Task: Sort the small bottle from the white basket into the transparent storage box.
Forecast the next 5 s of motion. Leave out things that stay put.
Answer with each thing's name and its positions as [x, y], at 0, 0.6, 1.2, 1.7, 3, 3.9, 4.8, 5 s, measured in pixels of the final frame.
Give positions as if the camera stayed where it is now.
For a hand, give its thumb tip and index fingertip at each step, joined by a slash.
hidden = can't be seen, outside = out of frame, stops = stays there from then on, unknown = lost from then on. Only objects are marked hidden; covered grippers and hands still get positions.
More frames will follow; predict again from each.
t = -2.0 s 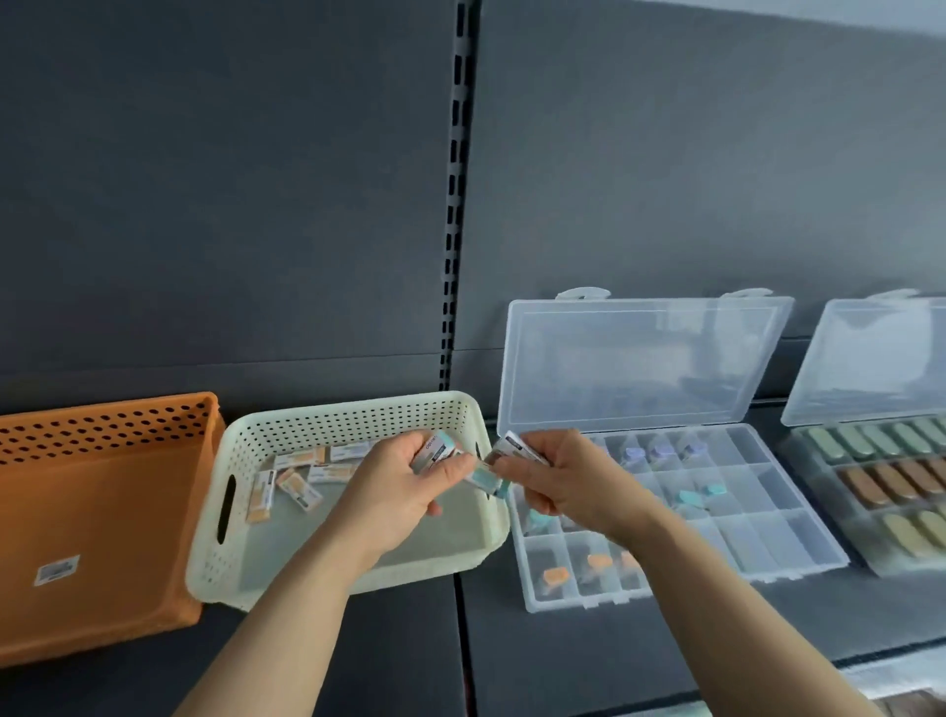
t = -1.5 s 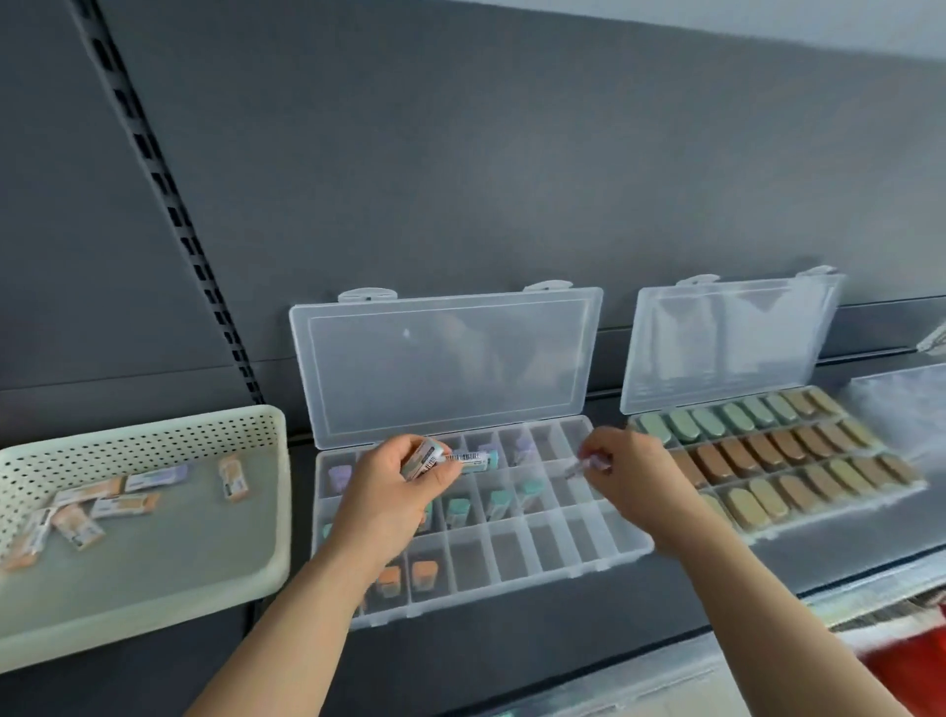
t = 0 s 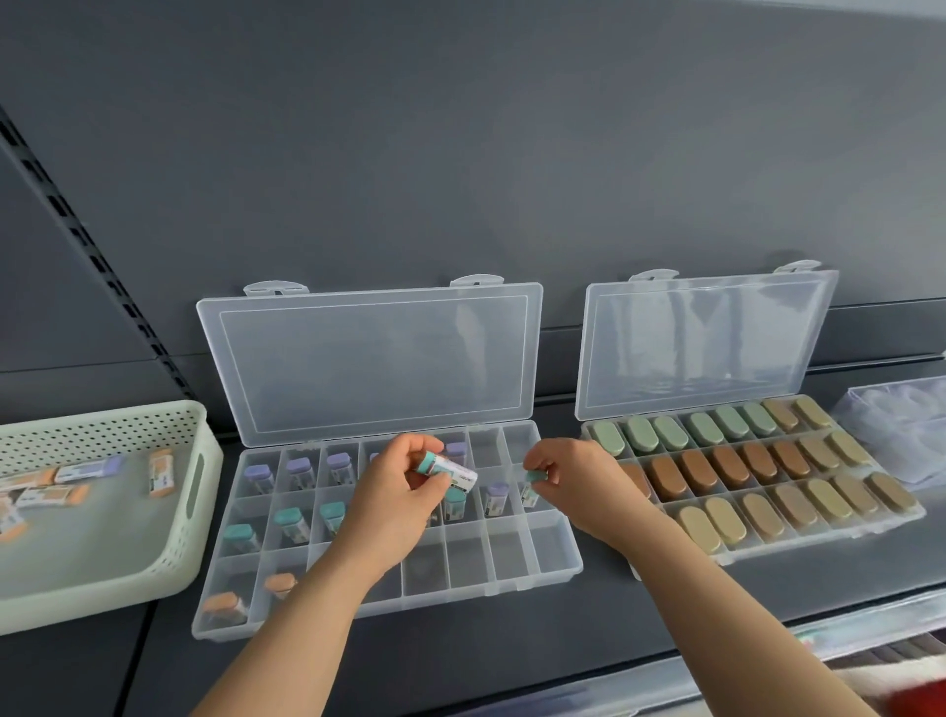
small teal-capped bottle: [448, 470] [445, 460] [457, 460] [492, 472] [494, 492] [494, 497] [511, 496] [511, 496]
small purple-capped bottle: [497, 498] [497, 498] [488, 452] hidden [488, 449] stops
left hand: [443, 476]/[447, 448] [440, 462]/[444, 438] [453, 462]/[451, 441] [500, 475]/[476, 442] [503, 474]/[504, 461] [505, 484]/[501, 466] outside/[0, 476] [2, 520]/[17, 483]
right hand: [536, 474]/[524, 461] [495, 480]/[496, 462] [482, 435]/[480, 433] [495, 458]/[485, 446] [532, 485]/[528, 476] [531, 483]/[519, 464] [94, 481]/[104, 452] [95, 482]/[102, 462]

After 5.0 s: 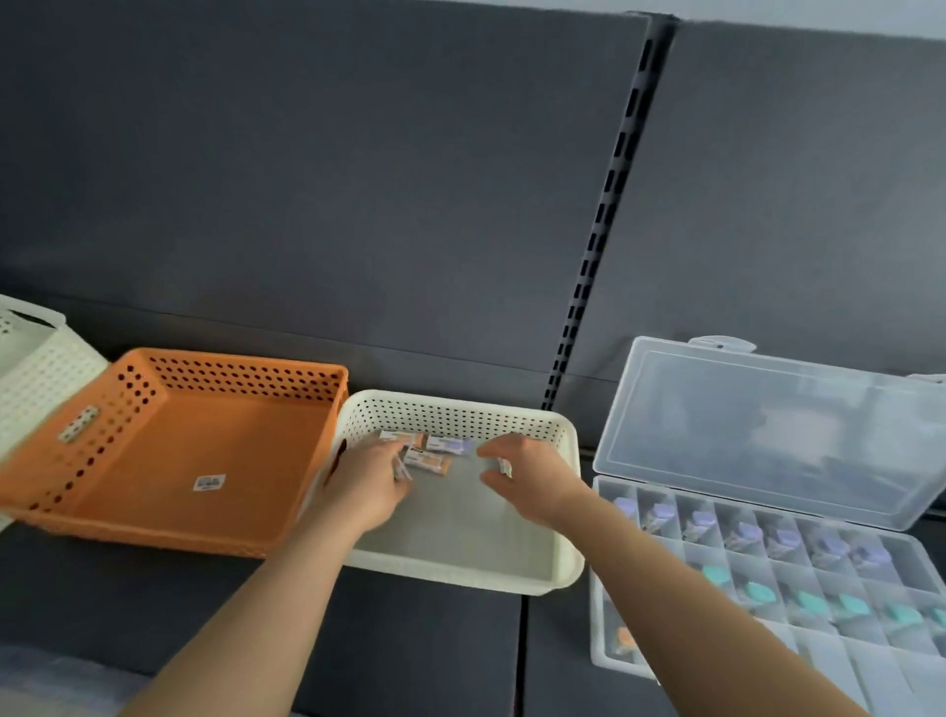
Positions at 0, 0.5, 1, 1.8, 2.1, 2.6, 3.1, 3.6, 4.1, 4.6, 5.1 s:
small orange-capped bottle: [504, 467] [495, 472] [485, 476] [487, 459] [519, 452] [768, 529] [800, 656] [923, 658] outside [870, 669] outside
small orange-capped bottle: [427, 461] [427, 461] [427, 461] [463, 470] [490, 453] [703, 532] [774, 670] [794, 680] stops
small orange-capped bottle: [401, 469] [404, 484] [412, 470] [416, 472] [432, 479] [634, 495] [768, 625] [816, 651] [904, 676] [823, 681] [891, 714]
small orange-capped bottle: hidden hidden hidden hidden hidden [596, 502] [752, 636] [807, 671] [845, 679] [855, 671] outside
left hand: [409, 477]/[410, 445] [406, 463]/[403, 428] [421, 484]/[405, 437] [427, 479]/[398, 444] [440, 492]/[422, 477] [642, 507]/[640, 501] [771, 631]/[778, 604] [843, 678]/[825, 657] [868, 675]/[846, 645] [821, 661]/[809, 602] [944, 697]/[915, 617]
right hand: [486, 469]/[478, 448] [456, 467]/[440, 446] [494, 474]/[475, 457] [472, 467]/[475, 462] [491, 454]/[500, 455] [706, 534]/[716, 530] [781, 651]/[764, 635] [856, 682]/[849, 637] [908, 667]/[912, 658] [833, 680]/[816, 650] outside

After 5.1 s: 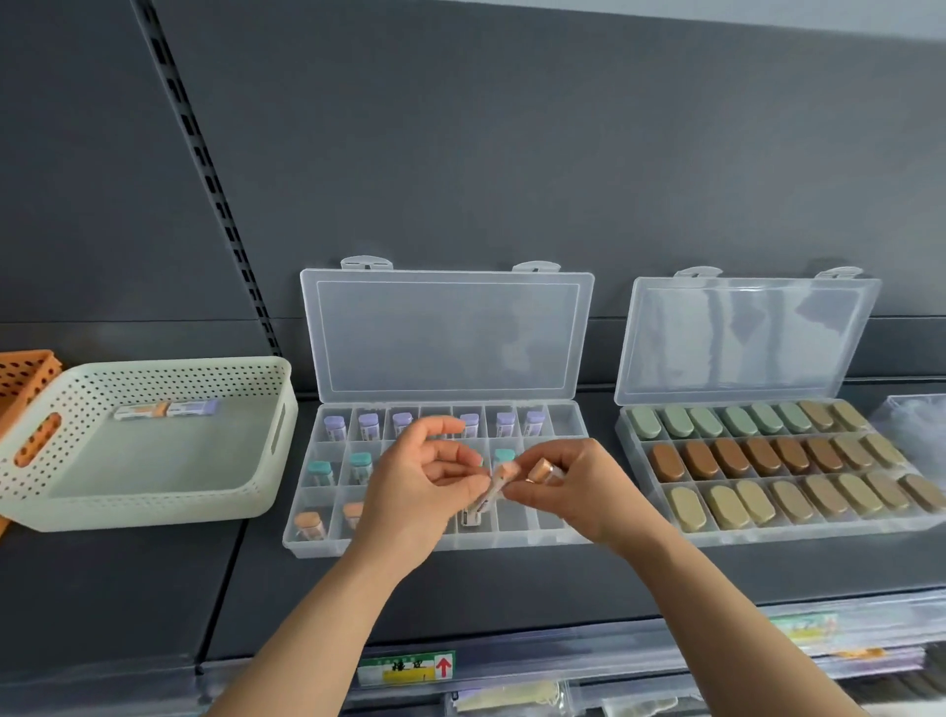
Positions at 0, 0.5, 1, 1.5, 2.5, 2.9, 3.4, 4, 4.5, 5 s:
small orange-capped bottle: [544, 473] [550, 467] [538, 488] [543, 482] [547, 505] [550, 508] hidden hidden [550, 507] [550, 507]
small orange-capped bottle: [494, 485] [512, 492] [510, 508] stops
small orange-capped bottle: [140, 411] [140, 411] [140, 411] [140, 411] [140, 411] [140, 411] [140, 411] [140, 411] [156, 416] [154, 385]
left hand: [491, 485]/[471, 433] [481, 473]/[484, 448] [481, 484]/[485, 461] [484, 498]/[489, 474] [518, 492]/[513, 469] [520, 491]/[512, 466] [372, 458]/[374, 435] [124, 414]/[132, 390] [124, 420]/[145, 414] [158, 403]/[157, 383]
right hand: [501, 486]/[505, 481] [517, 476]/[520, 471] [507, 495]/[511, 490] [510, 500]/[514, 477] [543, 493]/[538, 486] [544, 498]/[541, 484] [432, 451]/[426, 426] [189, 408]/[184, 394] [203, 416]/[203, 408] [197, 408]/[200, 384]

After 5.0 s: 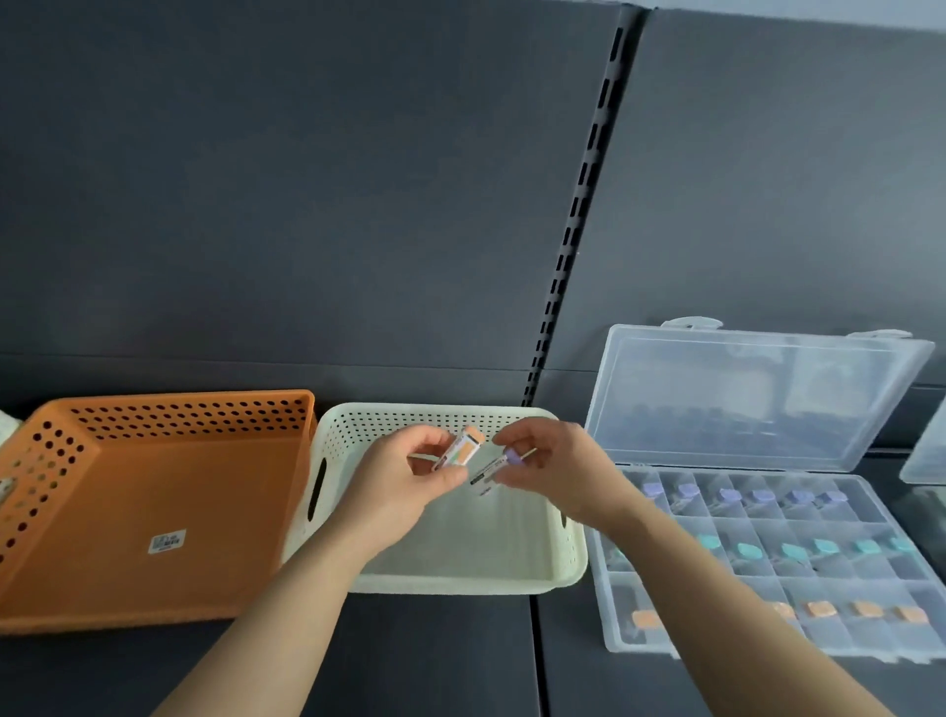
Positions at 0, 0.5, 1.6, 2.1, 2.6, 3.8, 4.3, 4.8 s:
small orange-capped bottle: [460, 449] [726, 501] [941, 617] stops
small purple-capped bottle: [495, 470] [752, 527] [903, 549] [933, 549] [926, 498] [862, 502] stops
left hand: [465, 470]/[463, 448] [746, 533]/[735, 499] [898, 561]/[903, 542] [927, 561]/[925, 535] [850, 507]/[835, 476] [801, 500]/[777, 462] [788, 506]/[760, 466] [625, 531]/[590, 481]
right hand: [499, 475]/[496, 447] [756, 501]/[743, 501] [932, 602]/[927, 596] outside [931, 497]/[937, 490] [866, 494]/[854, 484] [873, 488]/[853, 451] [725, 514]/[705, 467]

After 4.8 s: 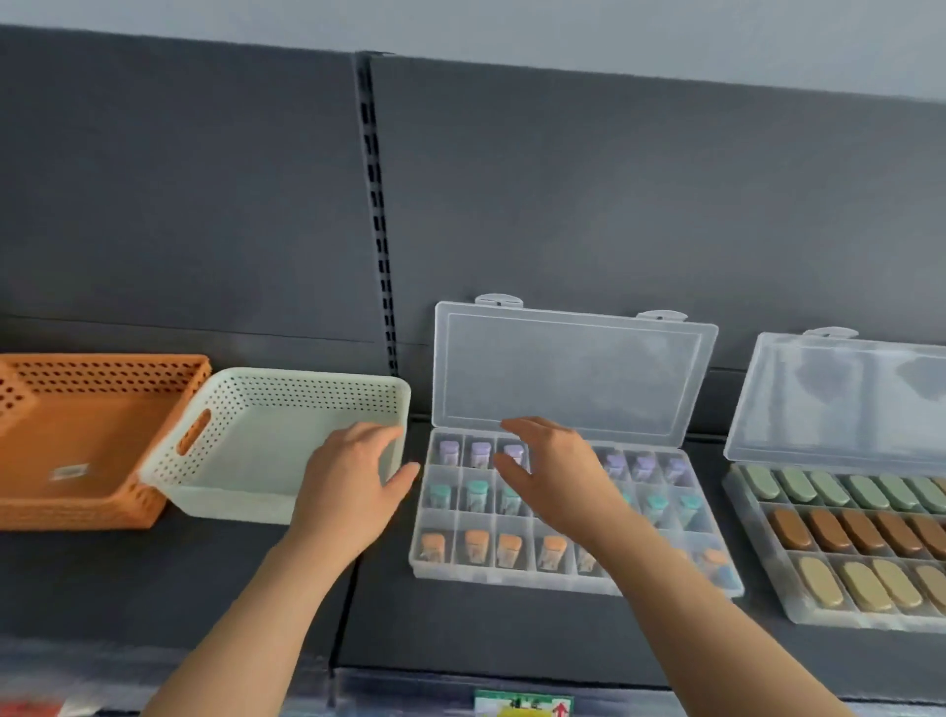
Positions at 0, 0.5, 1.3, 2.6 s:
white perforated basket: [281, 446] [331, 449] [184, 408] outside
left hand: [415, 458]/[400, 421] [216, 472]/[207, 450] outside outside
right hand: [496, 447]/[498, 416] [389, 479]/[399, 436] [252, 425]/[216, 415] outside

